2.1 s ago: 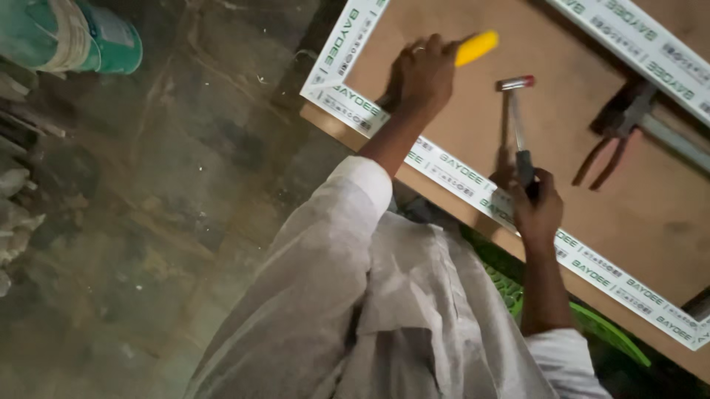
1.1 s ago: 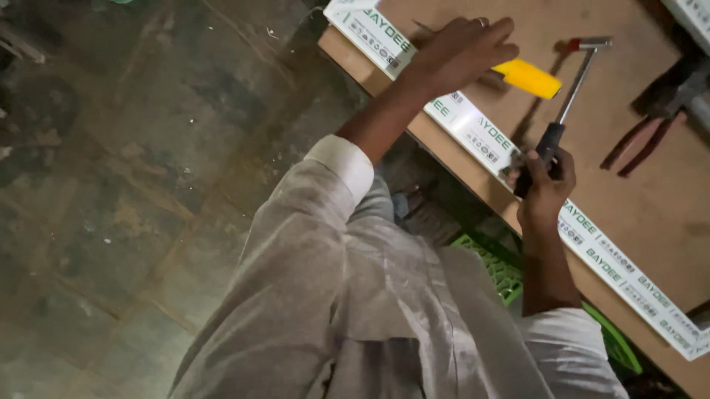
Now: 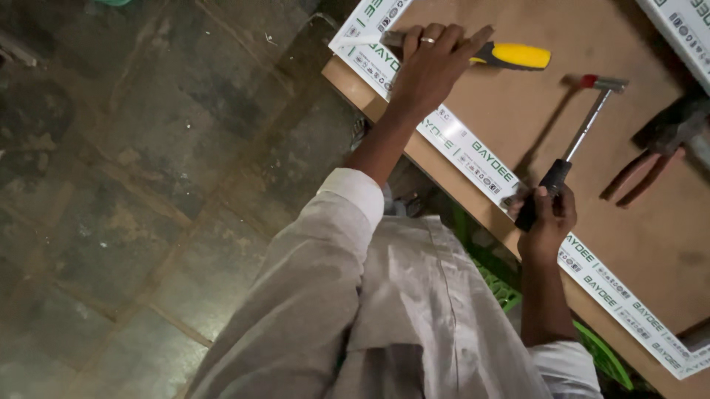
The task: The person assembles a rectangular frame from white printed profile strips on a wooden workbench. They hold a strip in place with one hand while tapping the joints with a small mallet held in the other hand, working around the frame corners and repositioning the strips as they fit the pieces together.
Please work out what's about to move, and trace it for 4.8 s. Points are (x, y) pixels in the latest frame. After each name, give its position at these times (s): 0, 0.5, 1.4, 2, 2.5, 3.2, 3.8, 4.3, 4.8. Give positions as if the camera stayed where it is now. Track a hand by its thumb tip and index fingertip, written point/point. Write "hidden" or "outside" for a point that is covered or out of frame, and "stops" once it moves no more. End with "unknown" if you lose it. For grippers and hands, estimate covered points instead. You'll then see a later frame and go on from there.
small red-tipped mallet with black grip: (567, 155) (551, 167) (553, 148) (547, 145) (542, 142) (548, 137) (540, 140) (545, 133) (549, 140)
left hand: (465, 58)/(489, 25) (467, 65)/(485, 30) (465, 60)/(477, 30) (469, 63)/(477, 33) (468, 64)/(474, 30) (466, 60)/(466, 29) (464, 61)/(466, 30) (452, 61)/(464, 33) (450, 61)/(465, 29)
right hand: (542, 188)/(543, 182) (519, 202)/(523, 192) (517, 176)/(520, 170) (515, 177)/(518, 173) (524, 174)/(526, 170) (522, 170)/(525, 167) (515, 172)/(519, 168) (524, 169)/(531, 165) (516, 172)/(525, 164)

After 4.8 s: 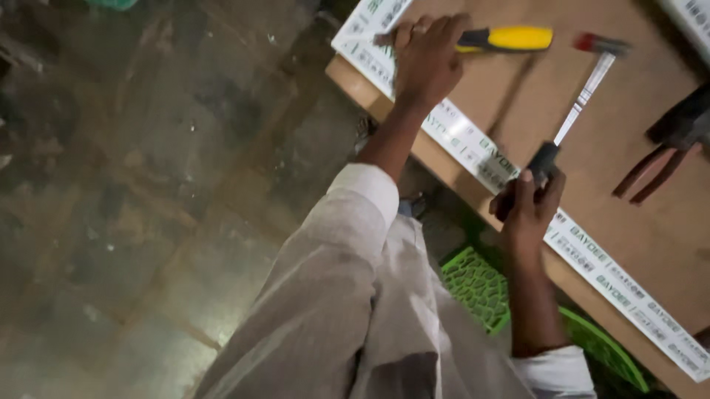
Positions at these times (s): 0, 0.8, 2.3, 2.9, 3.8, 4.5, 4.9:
small red-tipped mallet with black grip: (559, 135) (554, 134) (540, 130) stops
left hand: (453, 53)/(468, 19) (451, 51)/(460, 22) (449, 51)/(456, 20) (446, 49)/(454, 25) (465, 52)/(455, 27) stops

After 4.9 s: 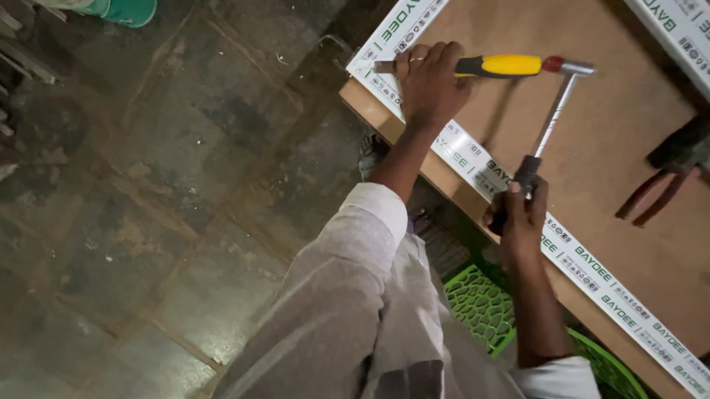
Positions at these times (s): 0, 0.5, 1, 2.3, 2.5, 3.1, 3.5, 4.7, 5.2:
chisel with yellow and black handle: (458, 67) (456, 67) (456, 67) (454, 68) (454, 67) (451, 76) (451, 78) (450, 83) (449, 83)
small red-tipped mallet with black grip: (538, 152) (534, 154) (574, 160) (547, 158) (531, 158) (568, 130) (553, 143) (535, 182) (519, 185)
left hand: (467, 77)/(457, 57) (466, 77)/(457, 56) (464, 77)/(455, 59) (461, 79)/(456, 57) (461, 79)/(455, 59) (456, 90)/(456, 63) (456, 89)/(461, 63) (471, 102)/(472, 73) (470, 102)/(471, 75)
right hand: (525, 183)/(528, 179) (524, 184)/(530, 179) (529, 186)/(535, 181) (526, 188)/(529, 186) (523, 187)/(527, 185) (538, 155)/(543, 156) (528, 169)/(526, 167) (518, 212)/(520, 212) (501, 212)/(502, 211)

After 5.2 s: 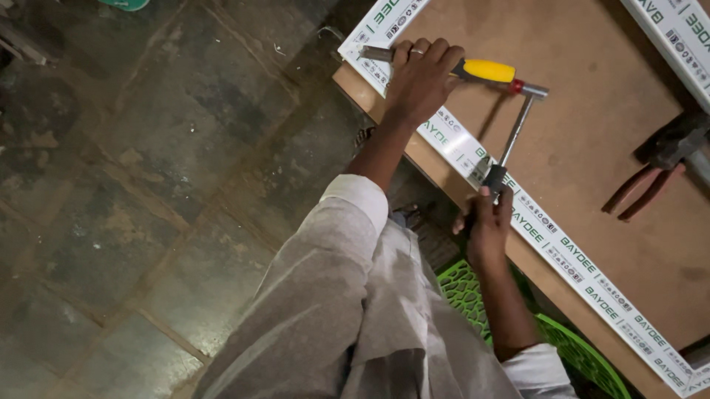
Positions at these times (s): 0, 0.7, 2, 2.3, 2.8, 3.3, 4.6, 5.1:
chisel with yellow and black handle: (438, 63) (436, 63) (434, 59) (433, 58) (431, 59) (429, 57) (425, 56) (422, 56)
small red-tipped mallet with black grip: (503, 163) (519, 156) (530, 152) (541, 154) (519, 154) (527, 154) (510, 148) (503, 148)
left hand: (458, 82)/(460, 55) (446, 73)/(466, 50) (440, 69)/(455, 46) (445, 70)/(455, 46) (440, 69)/(452, 47) (441, 70)/(450, 46) (437, 70)/(445, 45) (435, 68)/(442, 44)
right hand: (484, 188)/(486, 189) (499, 181)/(499, 182) (499, 177)/(501, 175) (504, 178)/(506, 177) (491, 181)/(493, 178) (493, 178)/(498, 175) (473, 176)/(485, 174) (473, 178)/(485, 175)

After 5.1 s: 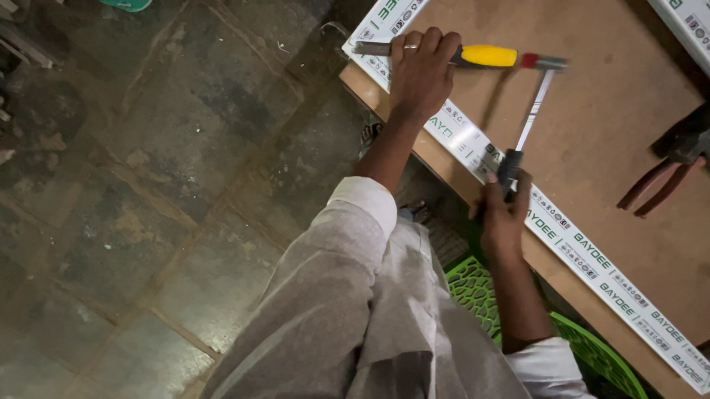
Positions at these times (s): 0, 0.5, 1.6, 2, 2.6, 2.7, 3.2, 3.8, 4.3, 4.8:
chisel with yellow and black handle: (436, 53) (431, 54) (436, 48) (436, 48) (428, 43) (427, 43) (426, 45) (422, 45) (418, 43) (417, 53)
small red-tipped mallet with black grip: (519, 145) (498, 151) (513, 151) (538, 157) (501, 137) (524, 137) (496, 134) (522, 146) (493, 133) (536, 168)
left hand: (449, 65)/(457, 41) (442, 69)/(453, 41) (442, 58)/(461, 29) (446, 60)/(459, 30) (438, 53)/(453, 24) (438, 52)/(451, 26) (432, 53)/(451, 29) (431, 58)/(447, 29) (430, 53)/(444, 24) (433, 62)/(445, 34)
right hand: (488, 176)/(500, 172) (474, 181)/(486, 176) (493, 185)/(504, 174) (494, 186)/(506, 173) (477, 170)/(482, 170) (489, 166)/(492, 164) (477, 162)/(480, 164) (478, 169)/(484, 169) (471, 166)/(483, 158) (502, 201)/(513, 197)

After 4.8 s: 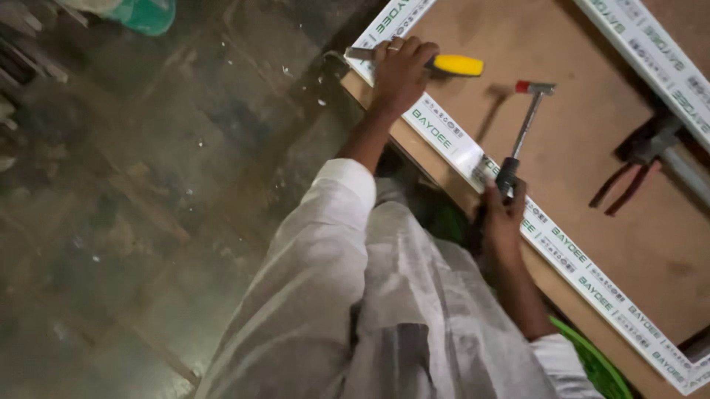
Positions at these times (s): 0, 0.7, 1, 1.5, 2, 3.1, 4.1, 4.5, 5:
chisel with yellow and black handle: (415, 61) (338, 43) (305, 31) (379, 55) (441, 145) (643, 273) (574, 236) (500, 198) (482, 180)
small red-tipped mallet with black grip: (515, 155) (526, 220) (486, 222) (466, 232) (470, 266) (569, 311) (505, 286) (467, 262) (485, 243)
left hand: (428, 69)/(438, 45) (368, 46)/(339, 46) (332, 19)/(306, 10) (388, 67)/(394, 41) (450, 162)/(469, 153) (662, 302)/(663, 280) (594, 259)/(592, 233) (514, 228)/(522, 197) (503, 203)/(499, 174)
right hand: (487, 185)/(497, 183) (501, 247)/(498, 251) (455, 244)/(453, 253) (441, 244)/(430, 250) (449, 272)/(432, 279) (541, 332)/(531, 335) (482, 305)/(490, 298) (441, 284)/(437, 300) (463, 268)/(464, 278)

